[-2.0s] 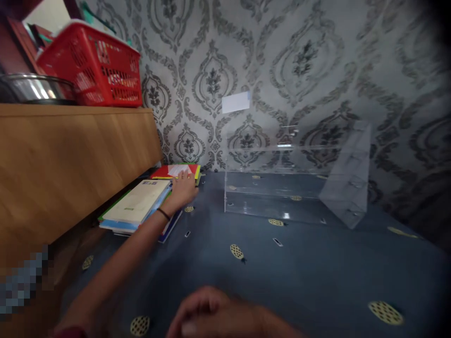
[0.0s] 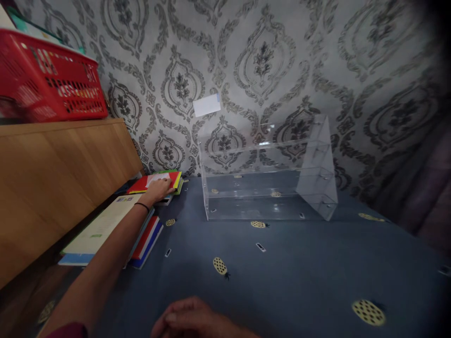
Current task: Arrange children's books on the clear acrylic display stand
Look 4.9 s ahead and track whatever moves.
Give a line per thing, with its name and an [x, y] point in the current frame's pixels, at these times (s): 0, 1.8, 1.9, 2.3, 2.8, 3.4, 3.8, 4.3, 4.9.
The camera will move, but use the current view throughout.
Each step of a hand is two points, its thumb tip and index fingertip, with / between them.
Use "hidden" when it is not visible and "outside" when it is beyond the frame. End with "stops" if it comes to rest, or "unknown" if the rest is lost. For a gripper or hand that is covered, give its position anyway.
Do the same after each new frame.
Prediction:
red children's picture book: [154, 181] [183, 270] [207, 303] [217, 291] [221, 292] [219, 291] [219, 291] [218, 291] [213, 303]
left hand: [175, 189]/[170, 185] outside/[192, 324] outside outside [200, 250]/[205, 238] [195, 247]/[201, 235] [195, 247]/[200, 235] [197, 246]/[201, 235] [186, 275]/[188, 262]
right hand: [166, 318]/[152, 337] [215, 247]/[199, 250] [231, 248]/[216, 254] [243, 260]/[239, 241] [243, 261]/[235, 254] [202, 274]/[195, 258] [219, 282]/[214, 257] [245, 278]/[241, 274] [239, 287]/[237, 294]

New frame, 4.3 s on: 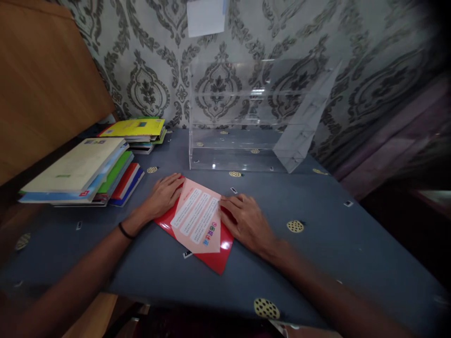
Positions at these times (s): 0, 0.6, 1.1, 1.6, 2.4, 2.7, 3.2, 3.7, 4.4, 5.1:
red children's picture book: [197, 219] [192, 226] [186, 220] [188, 216] [193, 218] [193, 220] [189, 220] [186, 221] [185, 225] [191, 226]
left hand: [180, 189]/[184, 180] [170, 209]/[171, 201] [142, 206]/[138, 185] [155, 212]/[146, 188] [151, 210]/[150, 193] [149, 215]/[153, 198] [161, 277]/[176, 247] [162, 279]/[176, 250] [161, 281]/[179, 259] [179, 273]/[191, 257]
right hand: [220, 209]/[217, 207] [216, 214]/[213, 219] [160, 219]/[149, 222] [155, 217]/[144, 195] [188, 197]/[184, 181] [186, 198]/[183, 181] [186, 198]/[184, 181] [184, 232]/[175, 220] [212, 270]/[197, 244] [223, 278]/[210, 246]

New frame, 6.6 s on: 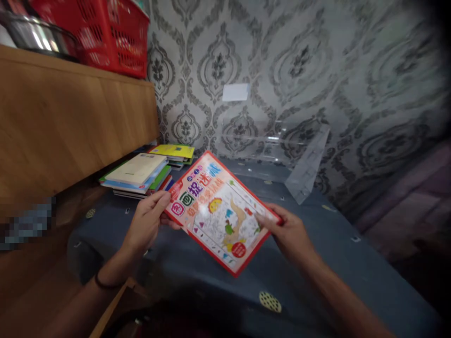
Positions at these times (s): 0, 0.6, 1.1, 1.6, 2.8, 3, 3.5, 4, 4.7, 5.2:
red children's picture book: [220, 210] [217, 224] [219, 225] [217, 224] [212, 245] [213, 244] [212, 241] [211, 242] [210, 240] [218, 235]
left hand: [177, 192]/[176, 203] [188, 200]/[196, 189] [189, 199]/[195, 185] [191, 198]/[197, 187] [184, 230]/[189, 224] [184, 232]/[189, 223] [184, 229]/[189, 222] [177, 215]/[185, 208] [179, 215]/[183, 207] [181, 216]/[183, 207]
right hand: [252, 215]/[250, 207] [226, 211]/[221, 205] [187, 214]/[191, 198] [238, 225]/[239, 209] [177, 228]/[175, 213] [173, 224]/[171, 210] [214, 210]/[207, 200] [206, 217]/[199, 206] [194, 320]/[171, 301] [208, 232]/[202, 215]

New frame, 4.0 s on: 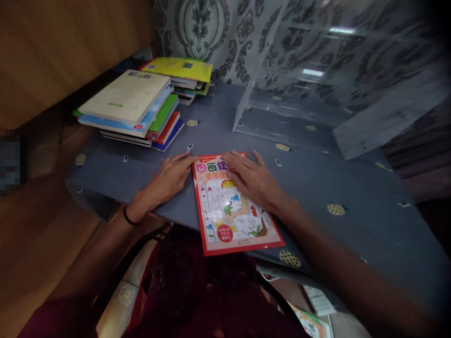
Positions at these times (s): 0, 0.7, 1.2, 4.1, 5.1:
red children's picture book: [231, 200] [234, 202] [241, 192] [232, 180] [272, 128]
left hand: [188, 168]/[199, 159] [192, 169]/[196, 158] [195, 170]/[196, 157] [208, 142]/[219, 151] [242, 70]/[247, 93]
right hand: [228, 172]/[218, 158] [214, 282]/[189, 263] [228, 189]/[221, 168] unknown

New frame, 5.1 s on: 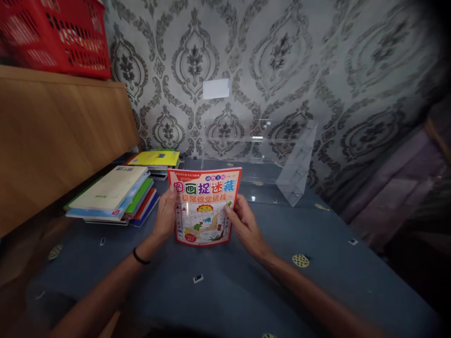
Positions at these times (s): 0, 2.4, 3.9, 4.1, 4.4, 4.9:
red children's picture book: [204, 207] hidden [230, 106] stops

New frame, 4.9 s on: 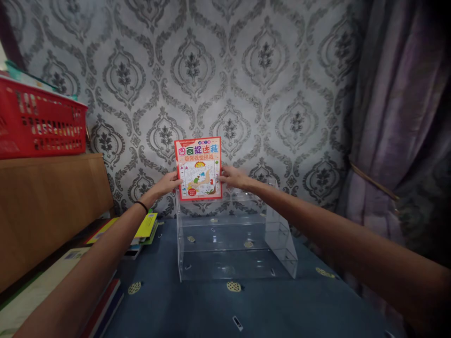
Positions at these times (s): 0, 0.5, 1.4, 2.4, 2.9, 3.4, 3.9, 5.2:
yellow book with red spine: [144, 225] [144, 225] [114, 229] outside outside outside outside outside
left hand: [186, 182]/[186, 179] [176, 161]/[178, 170] [147, 221]/[145, 215] outside unknown
right hand: [217, 178]/[215, 175] [219, 163]/[217, 170] outside outside outside/[200, 330] outside outside outside/[116, 326]

